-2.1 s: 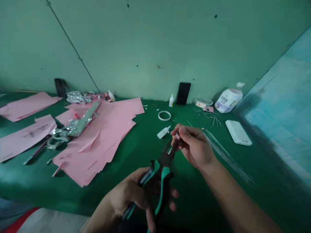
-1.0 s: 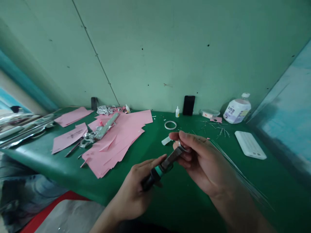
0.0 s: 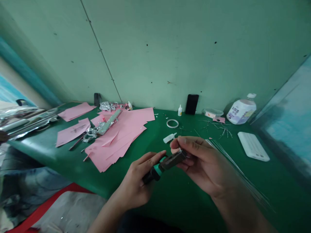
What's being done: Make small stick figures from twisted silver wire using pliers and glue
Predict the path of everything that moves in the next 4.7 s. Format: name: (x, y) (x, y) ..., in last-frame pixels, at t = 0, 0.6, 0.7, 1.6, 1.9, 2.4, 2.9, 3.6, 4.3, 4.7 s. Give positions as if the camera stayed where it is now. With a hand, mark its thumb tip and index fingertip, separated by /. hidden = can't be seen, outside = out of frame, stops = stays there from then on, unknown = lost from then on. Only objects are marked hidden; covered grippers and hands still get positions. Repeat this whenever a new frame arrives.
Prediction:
green and black pliers: (160, 168) (158, 167) (157, 168) (155, 160) (158, 163) (158, 164) (158, 165) (159, 164) (146, 146) (142, 150)
silver wire ring: (183, 151) (176, 151) (178, 150) (171, 139) (169, 140) (168, 144) (169, 143) (171, 136) (171, 132) (169, 131)
left hand: (151, 176)/(167, 151) (154, 180)/(167, 157) (155, 184)/(168, 163) (152, 179)/(160, 147) (149, 177)/(158, 148) (149, 170)/(153, 147) (151, 175)/(157, 153) (152, 179)/(159, 153) (151, 145)/(151, 142) (166, 134)/(168, 135)
right hand: (179, 137)/(174, 145) (178, 139)/(169, 144) (179, 138)/(168, 143) (179, 142)/(178, 132) (175, 144)/(176, 134) (173, 149)/(173, 137) (171, 149)/(171, 138) (173, 142)/(178, 139) (170, 140)/(176, 139) (169, 136)/(176, 135)

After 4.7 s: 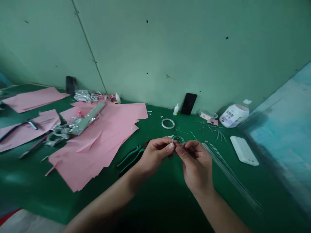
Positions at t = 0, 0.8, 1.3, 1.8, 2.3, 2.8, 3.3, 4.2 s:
silver wire ring: (178, 141) (180, 158) (180, 162) (180, 165) (180, 167) (178, 171) (178, 170) (177, 161)
left hand: (176, 146)/(177, 146) (177, 156)/(177, 160) (179, 157)/(176, 163) (179, 159)/(176, 165) (181, 162)/(176, 173) (180, 169)/(168, 177) (181, 167)/(170, 178) (177, 156)/(167, 162)
right hand: (179, 149)/(186, 146) (185, 157)/(185, 162) (183, 158)/(184, 164) (182, 160)/(184, 168) (180, 164)/(183, 174) (178, 169)/(184, 182) (178, 170)/(182, 180) (182, 159)/(180, 163)

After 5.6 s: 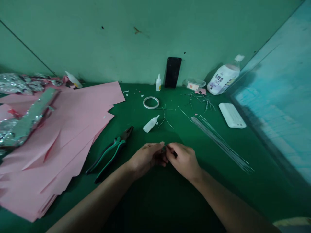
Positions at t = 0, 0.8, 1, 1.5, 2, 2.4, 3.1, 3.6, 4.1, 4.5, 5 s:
silver wire ring: (165, 148) (166, 148) (167, 147) (156, 138) (147, 133) (149, 135) (167, 87) (169, 70) (175, 83) (174, 89) (171, 75)
thin silver wire strand: (186, 115) (186, 115) (186, 115) (186, 115) (179, 110) (157, 134) hidden (196, 31) (205, 31) (204, 40) (199, 36)
left hand: (166, 142)/(166, 154) (166, 144)/(163, 160) (166, 144)/(160, 160) (156, 132)/(151, 146) (143, 125)/(143, 141) (142, 131)/(146, 147) (161, 64)/(154, 104) (163, 65)/(172, 88) (165, 68)/(166, 94) (167, 75)/(169, 94) (161, 63)/(161, 83)
right hand: (168, 147)/(168, 152) (169, 148)/(168, 152) (168, 148)/(166, 151) (182, 111)/(184, 110) (179, 109)/(179, 108) (153, 135)/(153, 139) (180, 68)/(185, 95) (187, 62)/(179, 82) (185, 64)/(185, 85) (181, 69)/(183, 87) (183, 58)/(181, 81)

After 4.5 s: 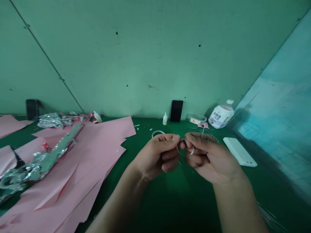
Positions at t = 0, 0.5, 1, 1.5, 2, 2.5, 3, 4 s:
silver wire ring: (185, 147) (183, 139) (176, 133) (174, 130) (178, 132) (178, 133) (176, 131) (173, 137)
thin silver wire strand: (200, 134) (196, 133) (178, 132) (175, 129) (178, 131) (179, 134) (173, 132) hidden
left hand: (179, 136)/(182, 149) (176, 133)/(176, 143) (171, 128)/(174, 137) (173, 127)/(175, 136) (175, 132)/(180, 139) (178, 131)/(179, 138) (177, 129)/(178, 128) (166, 138)/(171, 140)
right hand: (188, 135)/(191, 146) (189, 130)/(189, 141) (180, 129)/(177, 138) (180, 130)/(177, 131) (184, 135)/(178, 125) (183, 132)/(178, 124) (181, 135)/(177, 127) (184, 138)/(177, 139)

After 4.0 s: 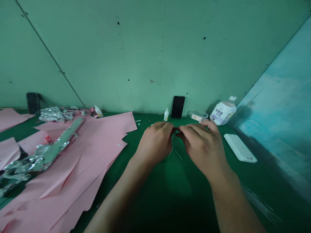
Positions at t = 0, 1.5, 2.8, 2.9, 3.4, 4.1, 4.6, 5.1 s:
silver wire ring: (175, 131) (176, 129) (170, 127) (171, 129) (180, 134) (188, 132) (177, 127) (175, 129)
thin silver wire strand: hidden (178, 128) (173, 132) (174, 133) (183, 132) (190, 128) (179, 125) (177, 123)
left hand: (168, 131)/(173, 133) (172, 128)/(175, 131) (172, 120)/(172, 128) (173, 122)/(173, 128) (181, 128)/(183, 131) (187, 133)/(192, 133) (176, 126)/(180, 126) (175, 126)/(179, 126)
right hand: (186, 131)/(179, 133) (181, 130)/(176, 130) (173, 133)/(169, 134) (174, 132)/(171, 131) (182, 125)/(184, 123) (186, 122)/(190, 119) (179, 129)/(178, 123) (177, 128)/(179, 125)

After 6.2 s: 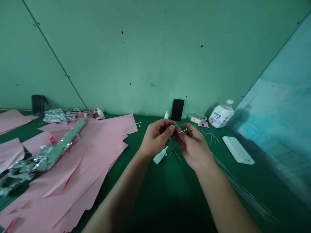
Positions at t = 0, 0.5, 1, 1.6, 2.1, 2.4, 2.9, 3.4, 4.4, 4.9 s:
silver wire ring: (174, 130) (175, 127) (173, 127) (176, 129) (179, 133) (182, 134) (176, 127) (177, 132) (175, 136) (176, 135)
thin silver wire strand: (183, 131) (177, 127) (177, 125) (184, 128) (183, 128) (184, 132) (178, 124) stops
left hand: (175, 126)/(176, 127) (173, 122)/(173, 124) (172, 122)/(174, 125) (176, 123)/(176, 126) (180, 128)/(182, 132) (184, 130)/(185, 133) (177, 124)/(180, 127) (178, 128)/(180, 130) (175, 125)/(175, 129) (173, 125)/(175, 131)
right hand: (177, 127)/(182, 128) (176, 133)/(176, 123) (174, 134)/(172, 125) (178, 132)/(175, 128) (183, 127)/(182, 132) (184, 126)/(184, 133) (180, 131)/(178, 122) (184, 129)/(183, 124) (179, 132)/(177, 129) (181, 129)/(178, 134)

